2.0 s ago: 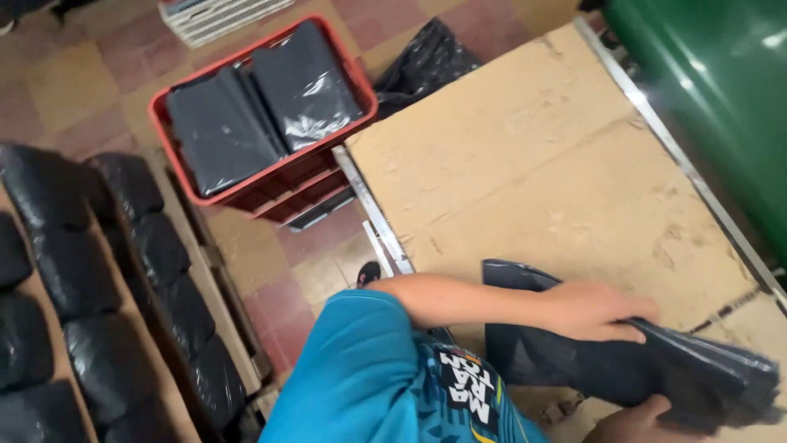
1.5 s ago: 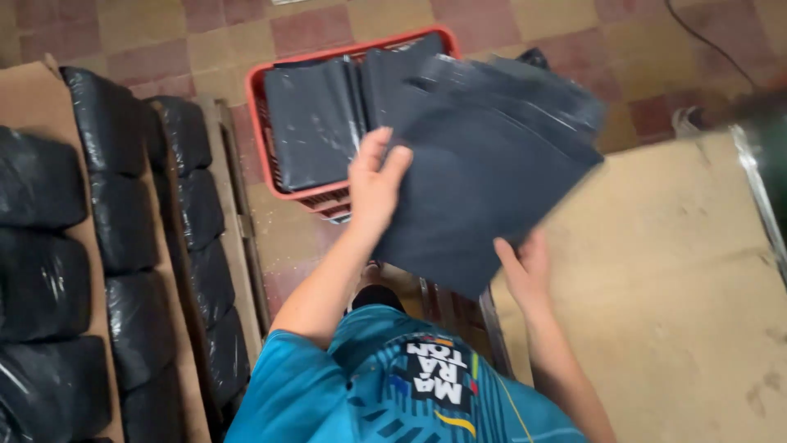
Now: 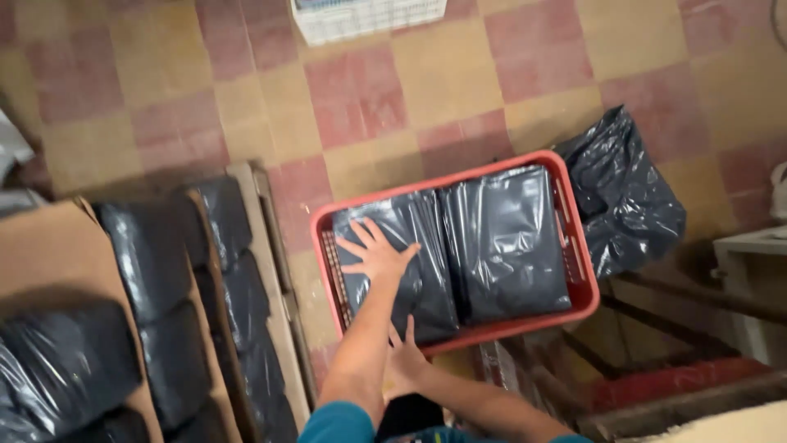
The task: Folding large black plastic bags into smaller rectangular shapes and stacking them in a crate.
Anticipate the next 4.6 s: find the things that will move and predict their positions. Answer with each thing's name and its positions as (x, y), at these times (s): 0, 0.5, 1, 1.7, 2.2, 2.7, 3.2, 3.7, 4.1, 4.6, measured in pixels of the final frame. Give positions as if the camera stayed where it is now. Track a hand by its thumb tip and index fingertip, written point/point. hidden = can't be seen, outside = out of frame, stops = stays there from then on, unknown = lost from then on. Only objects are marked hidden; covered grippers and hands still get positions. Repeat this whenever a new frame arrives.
left hand: (420, 245)/(364, 218) (420, 246)/(376, 224) outside outside outside outside outside outside outside outside
right hand: (369, 402)/(354, 340) (454, 399)/(444, 354) outside outside outside outside outside outside outside outside

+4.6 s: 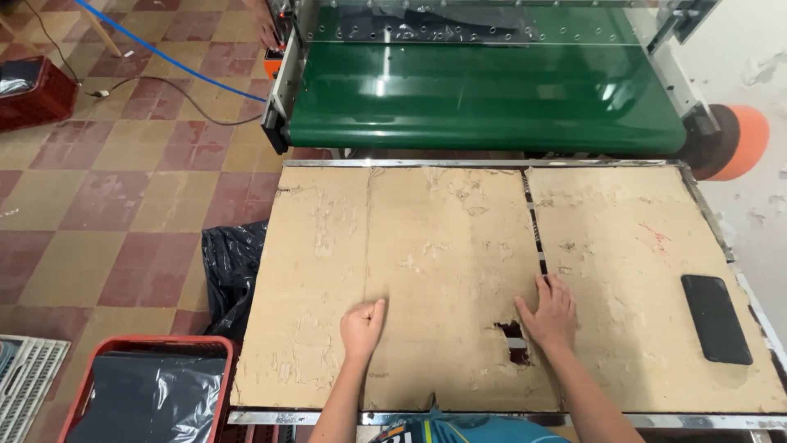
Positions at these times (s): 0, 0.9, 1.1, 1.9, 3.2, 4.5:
black plastic bag bundle: (437, 22) (437, 22) (437, 22) (456, 104) (470, 347) (450, 337)
left hand: (381, 302)/(370, 328) (427, 212)/(424, 223) (433, 169)/(437, 183) (433, 150)/(431, 157) (320, 413)/(300, 417) (296, 398)/(271, 386)
right hand: (515, 296)/(538, 276) (532, 278)/(564, 262) (533, 278)/(565, 259) (532, 277)/(564, 258) (574, 350)/(587, 346) (579, 287)/(586, 288)

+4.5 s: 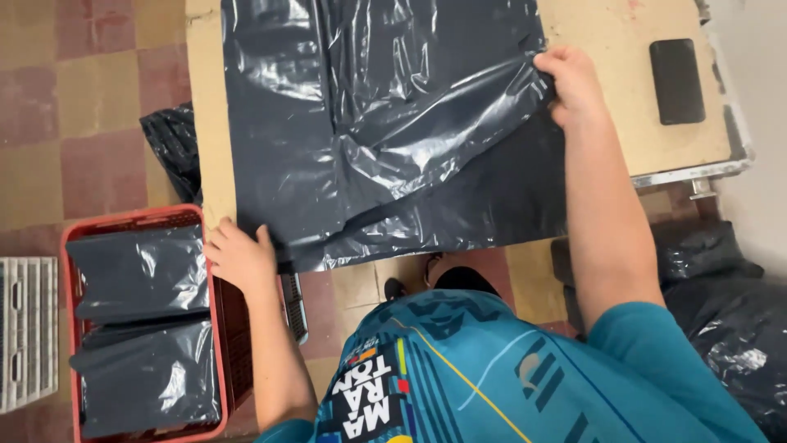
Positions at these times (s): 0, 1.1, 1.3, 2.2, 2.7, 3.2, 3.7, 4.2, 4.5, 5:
black plastic bag bundle: (393, 111) (411, 114) (414, 117) (392, 133) (380, 117) (380, 120) (392, 83) (388, 78) (394, 77) (401, 201)
left hand: (268, 231)/(239, 225) (420, 156)/(422, 150) (426, 149)/(427, 146) (384, 232)/(363, 201) (299, 238)/(277, 231) (247, 238)/(247, 242) (268, 204)/(259, 210) (286, 182)/(277, 184) (288, 184)/(280, 179) (166, 357)/(155, 329)
right hand: (537, 62)/(544, 60) (525, 141)/(527, 137) (527, 156)/(533, 154) (519, 110)/(527, 102) (538, 161)/(559, 144) (548, 184)/(571, 164) (527, 169)/(554, 167) (521, 169)/(537, 159) (519, 169)/(532, 161) (686, 230)/(674, 192)

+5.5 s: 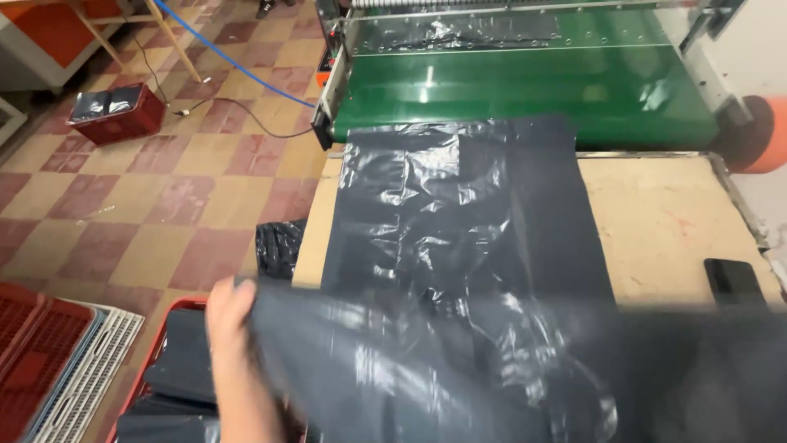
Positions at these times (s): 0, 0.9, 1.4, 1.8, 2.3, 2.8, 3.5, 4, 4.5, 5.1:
black plastic bag bundle: (467, 289) (470, 215) (463, 211) (463, 239) (468, 238) (464, 231) (476, 231) (469, 267) (468, 279) (463, 276)
left hand: (253, 288)/(265, 288) (330, 279)/(331, 280) (318, 303)/(316, 318) (316, 339)/(317, 340) (462, 207)/(452, 190) (471, 205)/(460, 187) (458, 213)/(451, 189) (377, 226)/(372, 216) (322, 215)/(322, 201) (386, 203)/(382, 195)

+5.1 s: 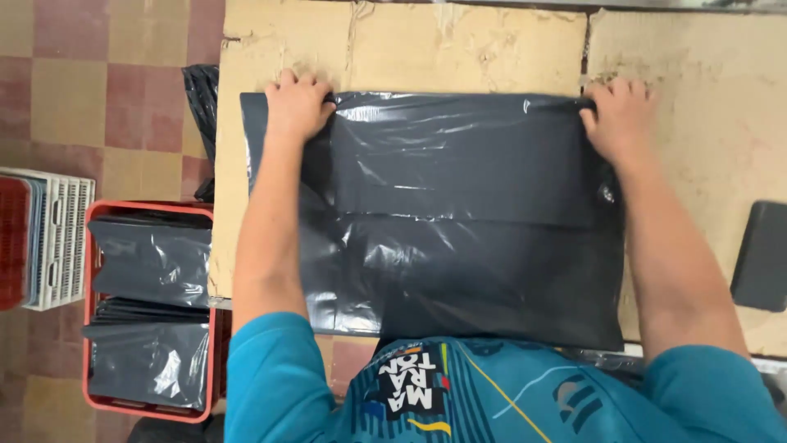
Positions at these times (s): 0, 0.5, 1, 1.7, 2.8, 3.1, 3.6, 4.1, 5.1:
black plastic bag bundle: (437, 219) (461, 172) (448, 215) (447, 225) (450, 227) (443, 275) (523, 270) (531, 270) (524, 270)
left hand: (331, 105)/(324, 90) (261, 74)/(260, 68) (280, 267)/(290, 258) (436, 258)/(429, 218) (345, 275)/(354, 258) (395, 314)/(386, 304) (429, 221)/(431, 218) (432, 222)/(422, 225) (528, 199)/(520, 177)
right hand: (584, 111)/(592, 89) (676, 68)/(685, 67) (619, 286)/(606, 290) (420, 253)/(430, 210) (407, 284)/(408, 247) (373, 323)/(383, 303) (513, 317)/(487, 301) (534, 310)/(531, 311) (577, 273)/(597, 273)

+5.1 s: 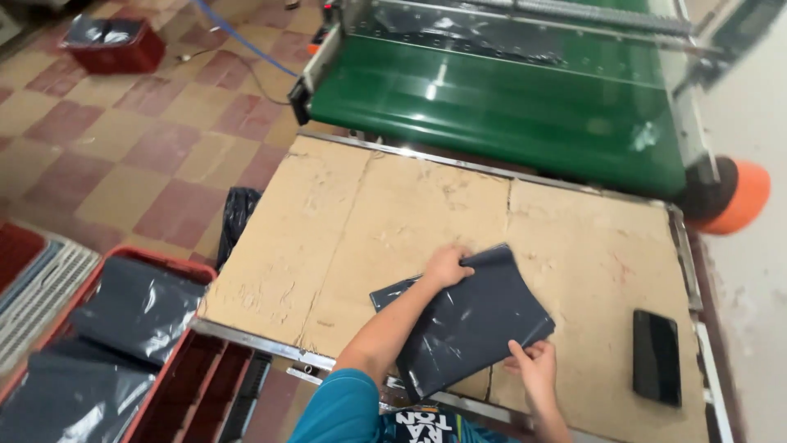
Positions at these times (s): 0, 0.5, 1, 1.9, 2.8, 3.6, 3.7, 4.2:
black plastic bag bundle: (467, 320) (416, 312) (68, 371) (81, 417) stops
black plastic bag bundle: (473, 31) (473, 31) (473, 31) (473, 31) (425, 183) (429, 186) (419, 190) (398, 193)
left hand: (473, 272)/(469, 259) (364, 318)/(362, 292) (9, 412)/outside outside (311, 272)/(313, 270) (366, 302)/(367, 302) (368, 309)/(368, 309) (415, 365)/(419, 358)
right hand: (513, 341)/(530, 346) (449, 292)/(449, 271) (352, 269)/(353, 264) (399, 266)/(406, 278) (547, 220)/(570, 211) (523, 245)/(531, 243) (499, 273)/(515, 260) (444, 251)/(464, 244)

